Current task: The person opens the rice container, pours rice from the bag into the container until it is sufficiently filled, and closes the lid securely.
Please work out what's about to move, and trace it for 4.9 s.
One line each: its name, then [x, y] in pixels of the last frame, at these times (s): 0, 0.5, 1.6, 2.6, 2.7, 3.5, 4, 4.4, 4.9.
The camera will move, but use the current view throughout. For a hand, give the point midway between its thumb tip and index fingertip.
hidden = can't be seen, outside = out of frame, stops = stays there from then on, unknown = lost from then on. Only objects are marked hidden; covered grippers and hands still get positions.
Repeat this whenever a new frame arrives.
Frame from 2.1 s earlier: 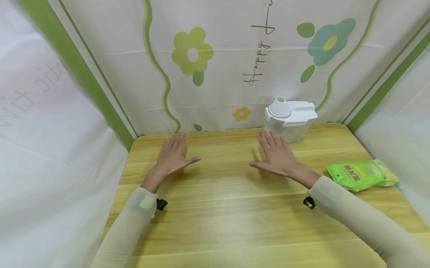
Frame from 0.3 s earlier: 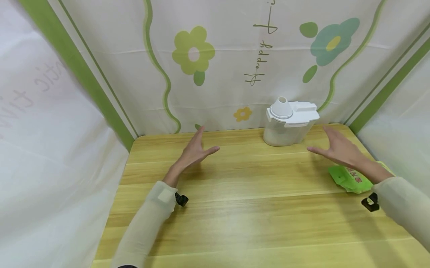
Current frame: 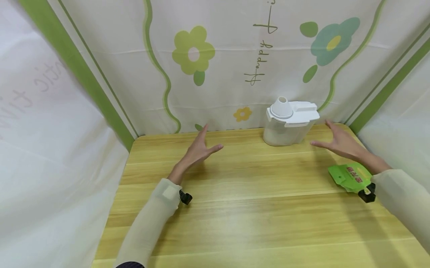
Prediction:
clear rice container with white lid: [290, 122] [290, 122] [290, 122] [286, 123] [285, 123] [276, 125] [268, 126] [265, 127] [263, 128]
left hand: [215, 133] [220, 132] [228, 133] [241, 130] [242, 129] [253, 123] stops
right hand: [322, 129] [320, 122] [311, 115] [306, 114] [305, 114] [297, 117] [288, 120] [282, 120] [279, 121]

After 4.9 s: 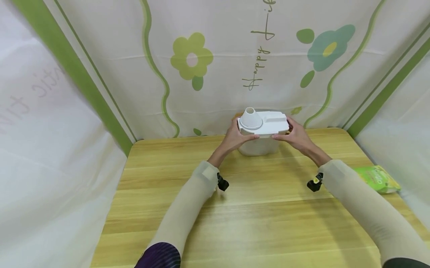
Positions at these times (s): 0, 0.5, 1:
clear rice container with white lid: [261, 132] [254, 132] [245, 135]
left hand: [251, 126] [244, 125] [234, 129]
right hand: [277, 125] [269, 125] [259, 127]

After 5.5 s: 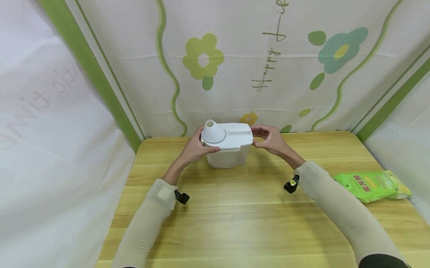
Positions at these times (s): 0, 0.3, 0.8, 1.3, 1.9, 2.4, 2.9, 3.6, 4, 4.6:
left hand: [214, 138] [214, 138] [214, 138] [214, 138] [213, 136] [215, 136] [214, 133] [215, 130] stops
right hand: [251, 136] [253, 137] [257, 134] [256, 134] [248, 126] [239, 128] [240, 129] [247, 134] [245, 138] [245, 148]

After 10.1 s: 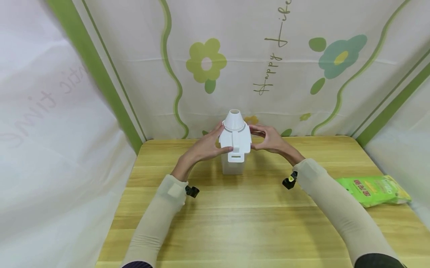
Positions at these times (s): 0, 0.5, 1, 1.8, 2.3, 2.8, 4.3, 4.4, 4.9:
right hand: [249, 137] [250, 136] [253, 136] [254, 135] [254, 135] [252, 126] [237, 121] [238, 121] [241, 124]

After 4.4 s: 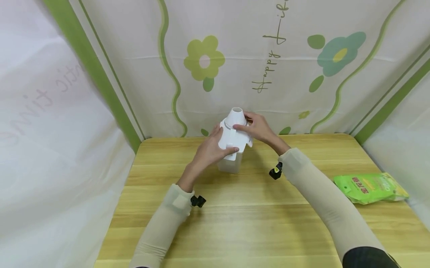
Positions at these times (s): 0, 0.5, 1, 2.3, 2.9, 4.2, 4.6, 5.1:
left hand: [230, 136] [223, 137] [220, 135] [217, 135] [216, 132] [217, 131] [225, 133] [228, 136]
right hand: [236, 119] [240, 123] [244, 126] [249, 127] [250, 132] [255, 136] stops

